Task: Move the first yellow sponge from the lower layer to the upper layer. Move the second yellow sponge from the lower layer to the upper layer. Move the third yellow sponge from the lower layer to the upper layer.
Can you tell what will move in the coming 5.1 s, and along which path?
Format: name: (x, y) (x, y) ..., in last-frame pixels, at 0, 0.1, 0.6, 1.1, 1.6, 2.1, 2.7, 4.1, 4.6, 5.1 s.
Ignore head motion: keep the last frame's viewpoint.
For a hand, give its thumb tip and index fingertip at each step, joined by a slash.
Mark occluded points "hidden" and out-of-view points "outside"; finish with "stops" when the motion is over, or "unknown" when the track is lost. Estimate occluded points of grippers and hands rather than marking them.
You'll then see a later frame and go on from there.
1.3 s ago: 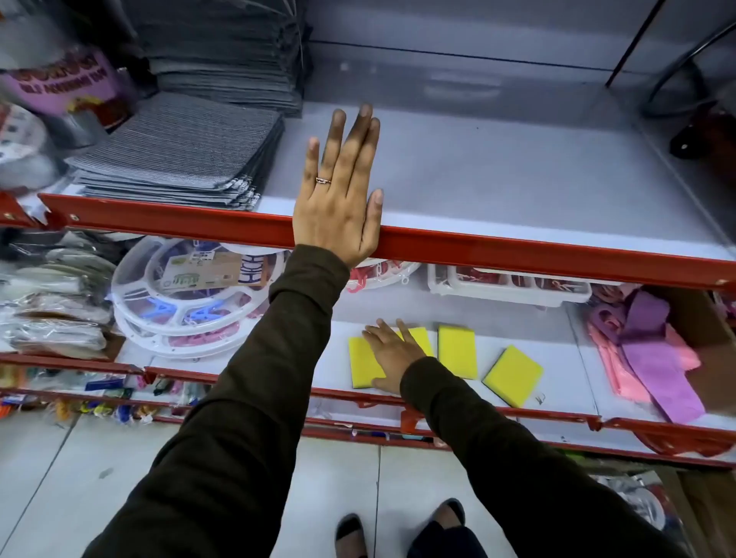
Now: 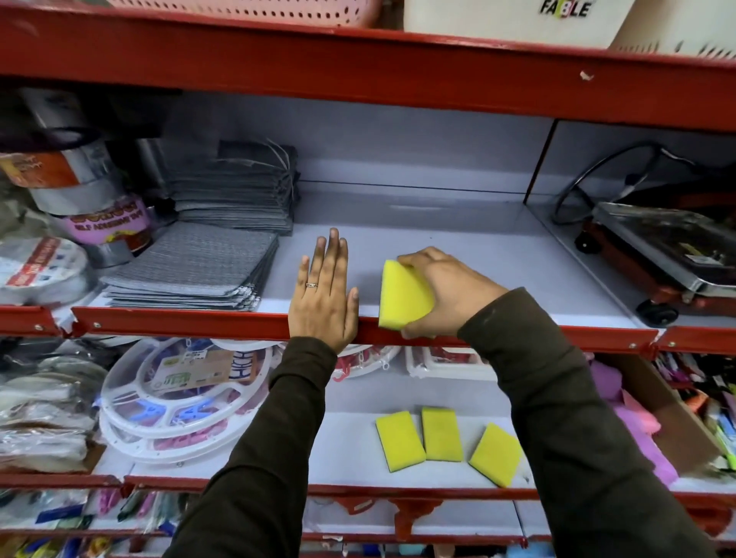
yellow sponge: (405, 295) (403, 280) (386, 293) stops
yellow sponge: (400, 439) (400, 439) (400, 439) (400, 439) (390, 431) (416, 401) (440, 294) stops
yellow sponge: (442, 434) (442, 434) (442, 434) (442, 434) (442, 434) (442, 434) (442, 434) (434, 415) (481, 341) (487, 297)
right hand: (403, 332)/(401, 255) (402, 313)/(400, 245) (390, 311)/(379, 256) (413, 443)/(394, 386) (394, 458)/(385, 397) (411, 437)/(409, 364) (437, 316)/(428, 260) (426, 445)/(430, 391) (473, 372)/(466, 288) (476, 318)/(470, 255)

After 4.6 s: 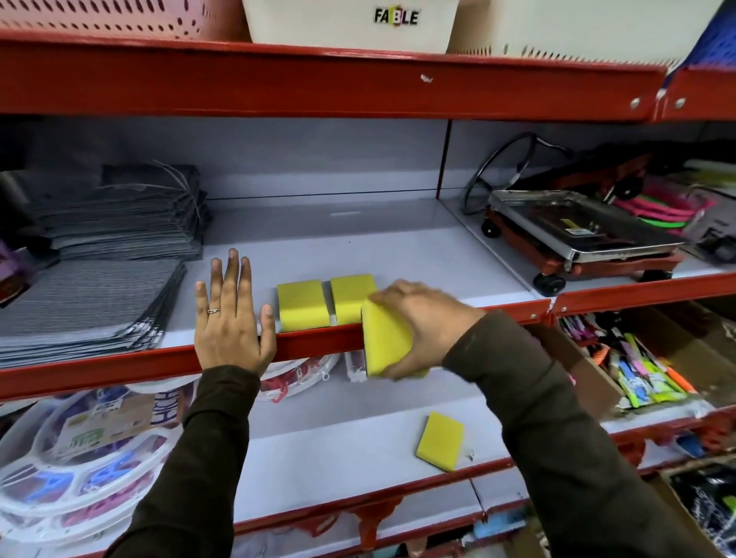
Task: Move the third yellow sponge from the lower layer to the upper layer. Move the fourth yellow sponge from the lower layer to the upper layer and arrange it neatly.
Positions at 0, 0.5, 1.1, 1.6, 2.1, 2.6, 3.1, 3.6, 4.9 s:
yellow sponge: (390, 337) (400, 293) stops
yellow sponge: (440, 441) (440, 441) (440, 441) (428, 428) (444, 386) (454, 273) (444, 287) (448, 284) (443, 289)
left hand: (263, 301)/(235, 257) (262, 303)/(233, 258) (273, 298)/(251, 255) (274, 300)/(252, 255) (275, 300)/(252, 256) (274, 300)/(250, 257) (274, 301)/(254, 258) (298, 310)/(299, 300) (417, 330)/(397, 321)
right hand: (384, 369)/(372, 288) (393, 314)/(381, 254) (431, 444)/(444, 405) (427, 463)/(442, 415) (436, 419)/(427, 358) (464, 306)/(439, 243) (450, 307)/(427, 256) (410, 302)/(385, 282) (458, 323)/(440, 292)

